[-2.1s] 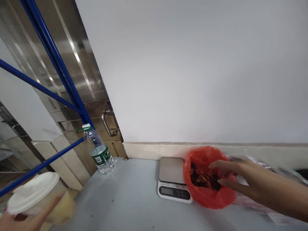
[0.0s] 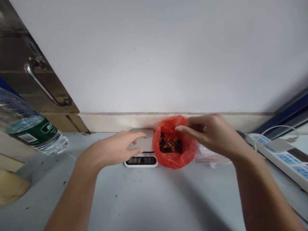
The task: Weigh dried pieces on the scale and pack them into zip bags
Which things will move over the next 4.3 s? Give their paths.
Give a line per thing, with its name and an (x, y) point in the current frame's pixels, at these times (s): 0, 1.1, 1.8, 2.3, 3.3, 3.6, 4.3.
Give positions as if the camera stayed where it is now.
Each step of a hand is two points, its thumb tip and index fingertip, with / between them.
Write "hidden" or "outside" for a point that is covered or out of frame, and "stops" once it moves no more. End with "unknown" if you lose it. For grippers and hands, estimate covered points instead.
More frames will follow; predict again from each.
clear zip bag for pale dried slices: hidden (252, 118) (160, 135) (155, 133) (156, 135) (158, 134) (157, 129)
left hand: (141, 146)/(145, 138) (183, 143)/(186, 137) (144, 112)/(144, 116) (145, 120)/(142, 118) (156, 140)/(156, 147) (158, 141)/(155, 150) (146, 126)/(146, 132)
right hand: (178, 125)/(192, 137) (248, 118)/(243, 112) (170, 135)/(177, 138) (158, 140)/(169, 141) (155, 139)/(163, 145) (155, 141)/(164, 145) (170, 127)/(173, 129)

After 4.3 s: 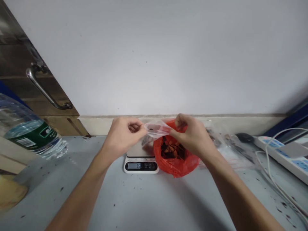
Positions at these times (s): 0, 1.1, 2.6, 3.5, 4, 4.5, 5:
clear zip bag for pale dried slices: (155, 133) (176, 133) (100, 157) (116, 168) stops
clear zip bag for brown and dark pieces: (241, 150) (241, 150) (241, 150) (241, 150) (246, 145) (218, 121) (150, 129)
left hand: (145, 130)/(145, 136) (167, 118)/(166, 119) (100, 148)/(101, 147) (179, 141)/(186, 138) (191, 150)/(194, 152) (163, 126)/(159, 100) (142, 114)/(132, 111)
right hand: (170, 131)/(174, 133) (197, 141)/(209, 152) (106, 172)/(107, 171) (225, 122)/(216, 122) (246, 141)/(242, 135) (234, 105)/(233, 102) (165, 128)/(172, 133)

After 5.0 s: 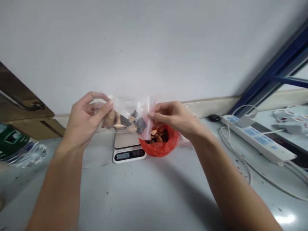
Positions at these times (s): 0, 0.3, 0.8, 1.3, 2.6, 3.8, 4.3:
clear zip bag for brown and dark pieces: (129, 117) (138, 124) (142, 129) (140, 131) (155, 113) (108, 121) (91, 151)
left hand: (120, 104)/(111, 102) (123, 109)/(116, 98) (148, 129)/(146, 142) (142, 135)/(142, 145) (145, 103)/(140, 102) (102, 107)/(102, 110) (84, 142)/(79, 146)
right hand: (143, 114)/(151, 119) (148, 129)/(158, 131) (139, 130)/(150, 133) (138, 133)/(150, 134) (182, 123)/(179, 127) (132, 118)/(142, 118) (91, 160)/(89, 164)

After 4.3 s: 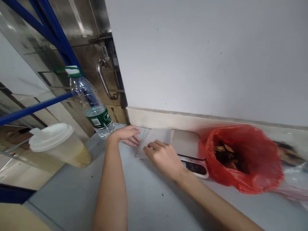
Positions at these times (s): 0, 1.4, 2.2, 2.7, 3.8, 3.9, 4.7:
clear zip bag for brown and dark pieces: (153, 143) (158, 147) (187, 155) stops
clear zip bag for large dark pieces: (291, 167) (291, 167) outside (254, 148) (223, 143) (223, 142) (223, 137)
left hand: (145, 132)/(139, 134) (172, 142)/(172, 131) (264, 127)/(260, 122) (237, 109)/(228, 115) (239, 145)/(228, 152) (235, 145)/(226, 152) (221, 127)/(224, 133)
right hand: (149, 151)/(146, 153) (226, 160)/(211, 156) outside (251, 130)/(250, 142) (239, 144)/(246, 150) (239, 144)/(246, 150) (239, 134)/(229, 132)

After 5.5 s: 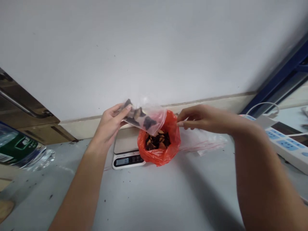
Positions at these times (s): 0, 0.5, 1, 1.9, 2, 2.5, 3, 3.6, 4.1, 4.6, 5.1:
clear zip bag for large dark pieces: (143, 116) (150, 112) (129, 115) (90, 160) (91, 160) (103, 160) (93, 162) stops
clear zip bag for tan dried pieces: (195, 137) (195, 137) (195, 137) (195, 137) (195, 137) (195, 137) (195, 137) (186, 119) (146, 135) (129, 133) (131, 138)
left hand: (137, 105)/(133, 108) (141, 100)/(142, 101) (123, 123)/(122, 112) (81, 146)/(78, 150) (89, 147)/(89, 150) (111, 149)/(112, 139) (155, 127)/(158, 129) (151, 129)/(150, 140) (130, 113)/(130, 119) (116, 117)/(112, 109) (133, 136)/(133, 145)
right hand: (175, 126)/(178, 129) (165, 130)/(159, 123) (153, 107)/(165, 110) (94, 176)/(96, 177) (94, 178)/(96, 179) (103, 185)/(100, 185) (190, 114)/(193, 119) (186, 102)/(192, 106) (138, 116)/(152, 118) (134, 133)/(148, 134) (124, 137)/(141, 137)

